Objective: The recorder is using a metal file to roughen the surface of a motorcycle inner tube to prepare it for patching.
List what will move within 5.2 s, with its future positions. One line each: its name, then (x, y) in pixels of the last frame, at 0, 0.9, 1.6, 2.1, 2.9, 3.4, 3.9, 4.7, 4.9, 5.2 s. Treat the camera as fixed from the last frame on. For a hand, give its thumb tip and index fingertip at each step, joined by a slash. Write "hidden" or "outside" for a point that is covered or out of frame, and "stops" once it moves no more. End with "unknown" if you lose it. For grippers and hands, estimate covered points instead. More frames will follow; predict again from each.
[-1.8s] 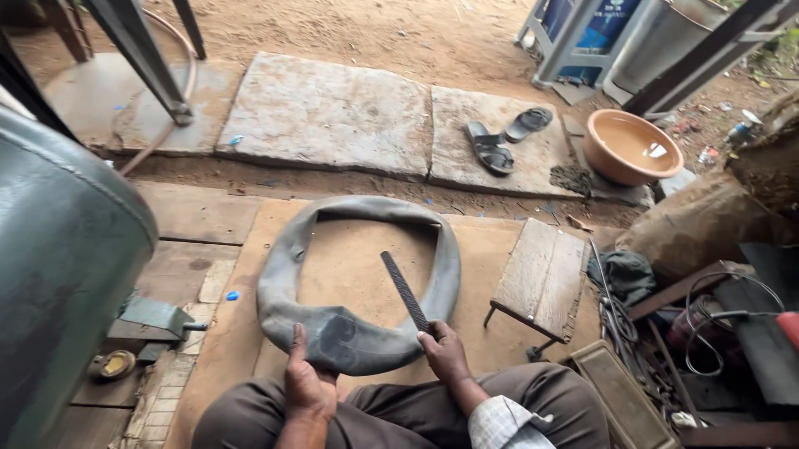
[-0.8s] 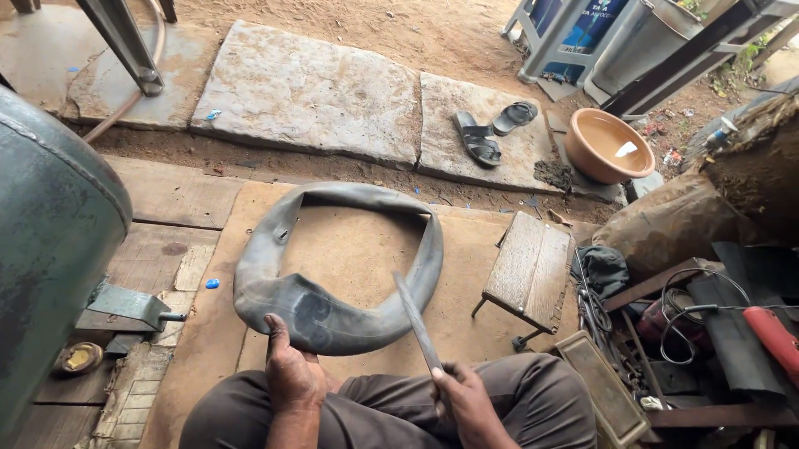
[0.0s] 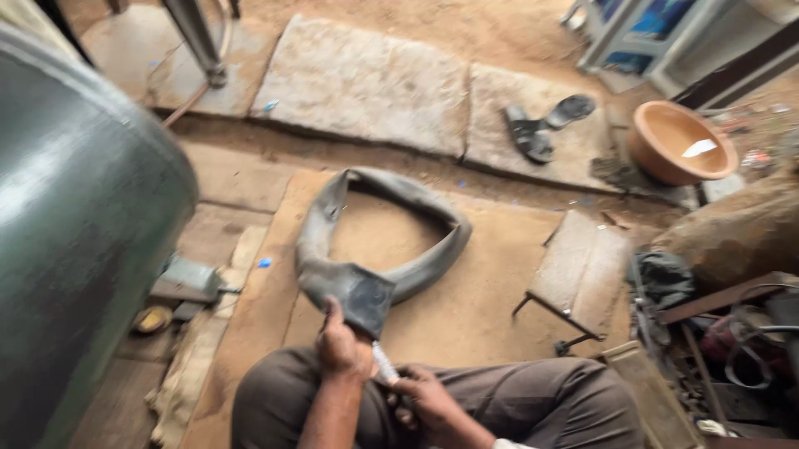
long flat metal file: (385, 364) (400, 319) (429, 351) (392, 288) (410, 345) (406, 332) (404, 300) (415, 323) (365, 263) (420, 326)
left hand: (326, 295)/(349, 282) (326, 295)/(343, 285) (369, 320)/(356, 300) stops
right hand: (389, 379)/(383, 375) (426, 363)/(413, 365) (470, 401)/(461, 368) (417, 331)/(413, 303) (439, 395)/(433, 360) (438, 381)/(432, 349) (438, 344)/(430, 318) (449, 367)/(440, 342) (394, 311)/(391, 281) (461, 373)/(452, 344)

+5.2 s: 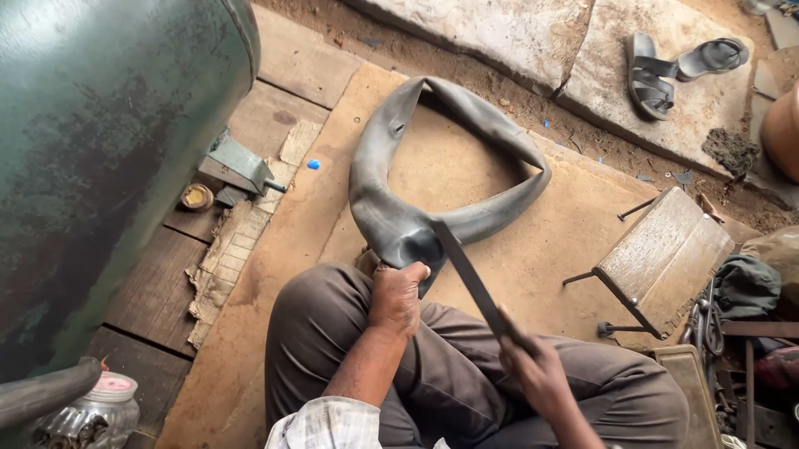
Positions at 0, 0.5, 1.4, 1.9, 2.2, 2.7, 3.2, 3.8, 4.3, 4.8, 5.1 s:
grey rubber inner tube: (399, 227) (398, 230) (413, 237) (417, 237) (422, 240) (418, 235) (406, 231) (405, 241) (399, 232) stops
long flat metal file: (473, 284) (457, 229) (525, 265) (532, 263) (529, 250) (445, 276) (436, 271) (452, 267) (473, 300) (440, 269) (440, 251)
left hand: (427, 269)/(420, 245) (426, 269)/(419, 243) (403, 240)/(412, 231) (388, 237)/(406, 229) (391, 239)/(412, 231) (397, 238)/(422, 233) (389, 234)/(421, 230) (393, 243)/(404, 232) (413, 278)/(408, 269) (426, 280)/(432, 271) (418, 278)/(419, 252)
right hand: (506, 345)/(503, 312) (479, 287)/(481, 251) (513, 289)/(508, 285) (512, 286)/(508, 284) (512, 292)/(501, 298) (458, 322)/(461, 335) (445, 317)/(441, 321) (471, 327)/(463, 313) (503, 367)/(503, 330) (463, 329)/(461, 294) (468, 311)/(465, 279)

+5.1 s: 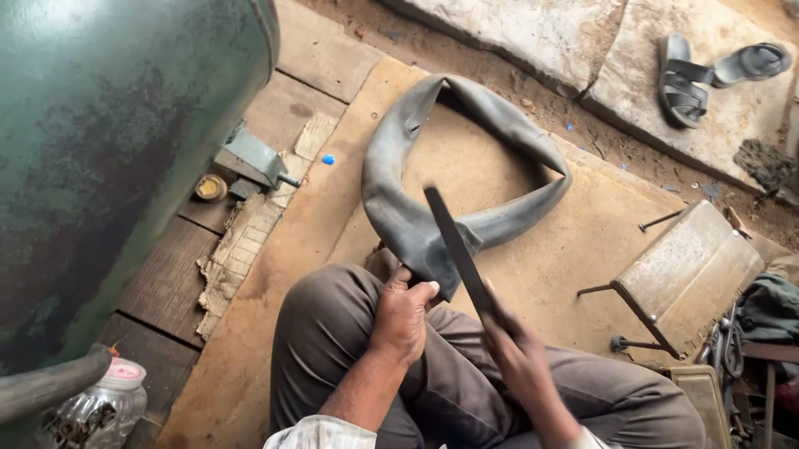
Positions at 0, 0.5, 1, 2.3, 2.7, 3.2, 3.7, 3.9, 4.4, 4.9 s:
long flat metal file: (459, 256) (442, 202) (433, 237) (441, 239) (472, 309) (475, 287) (453, 215) (480, 306) (467, 257) (455, 202)
right hand: (486, 321)/(484, 287) (457, 274)/(465, 237) (454, 300)/(457, 267) (463, 299)/(465, 265) (502, 375)/(501, 337) (506, 352)/(501, 316) (477, 285)/(478, 252) (513, 369)/(510, 333) (493, 320)/(491, 286) (471, 268)/(476, 234)

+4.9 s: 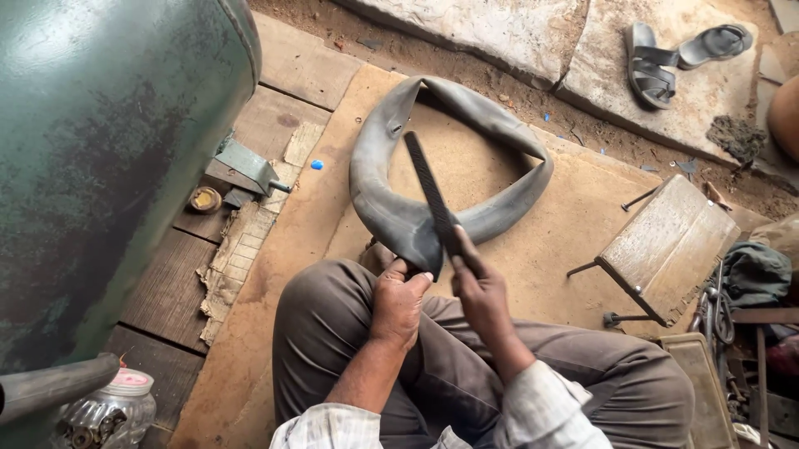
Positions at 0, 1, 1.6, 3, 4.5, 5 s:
long flat metal file: (434, 200) (445, 267) (443, 268) (423, 208) (458, 298) (443, 242)
right hand: (454, 262)/(457, 229) (468, 330)/(466, 297) (468, 327)/(466, 295) (447, 269)/(450, 237) (489, 358)/(485, 324) (469, 303)/(469, 270)

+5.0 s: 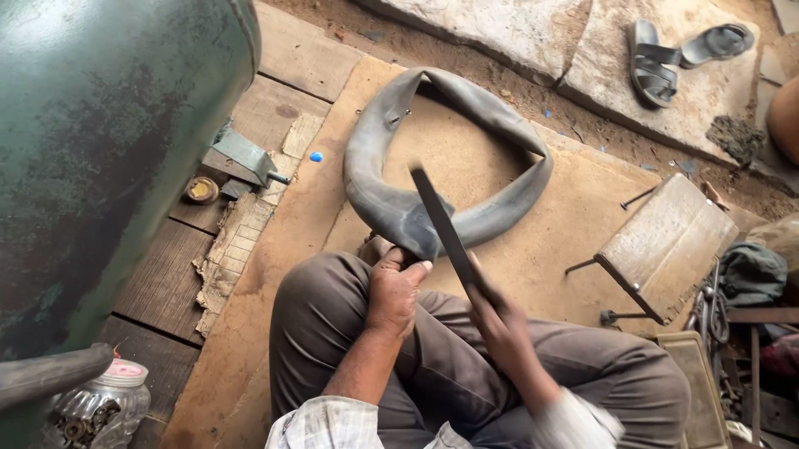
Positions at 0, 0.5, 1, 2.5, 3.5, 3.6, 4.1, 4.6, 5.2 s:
long flat metal file: (446, 232) (424, 196) (427, 233) (450, 242) (427, 208) (430, 204) (430, 225) (445, 267) (439, 259)
right hand: (471, 293)/(471, 261) (445, 263)/(449, 230) (449, 292)/(449, 257) (473, 301)/(472, 268) (443, 268)/(445, 238) (445, 262)/(448, 233) (451, 285)/(450, 259) (467, 325)/(465, 294) (463, 318)/(462, 286)

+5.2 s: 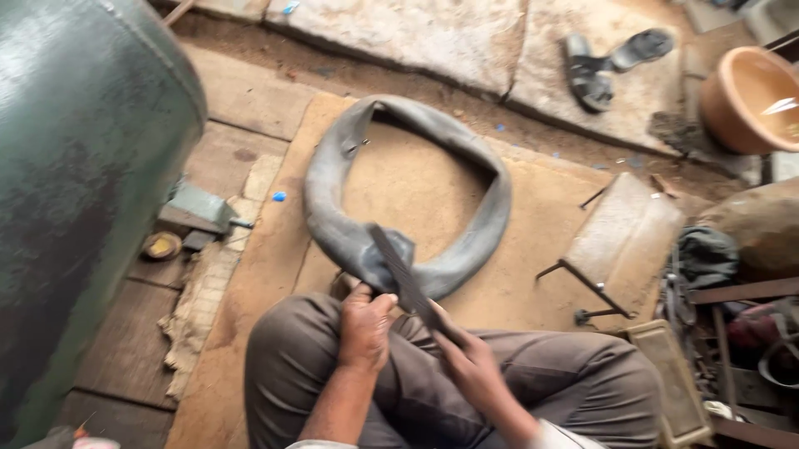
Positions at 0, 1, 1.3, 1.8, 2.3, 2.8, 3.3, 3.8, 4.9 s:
grey rubber inner tube: (358, 251) (358, 257) (363, 249) (366, 251) (366, 252) (366, 252) (367, 257) (359, 240) (369, 210)
long flat metal file: (407, 284) (404, 262) (411, 284) (432, 320) (426, 292) (411, 241) (397, 237) (455, 249) (434, 261)
left hand: (395, 297)/(396, 279) (393, 303)/(394, 283) (400, 300)/(403, 284) (402, 301)/(402, 283) (406, 297)/(405, 283) (405, 298)/(405, 285) (403, 301)/(404, 279) (331, 242)/(362, 240) (337, 211)/(359, 206)
right hand: (437, 340)/(433, 308) (431, 316)/(430, 286) (436, 340)/(434, 310) (464, 383)/(460, 349) (456, 349)/(453, 316) (432, 297)/(432, 266) (420, 291)/(422, 267) (460, 292)/(455, 286) (440, 292)/(438, 292)

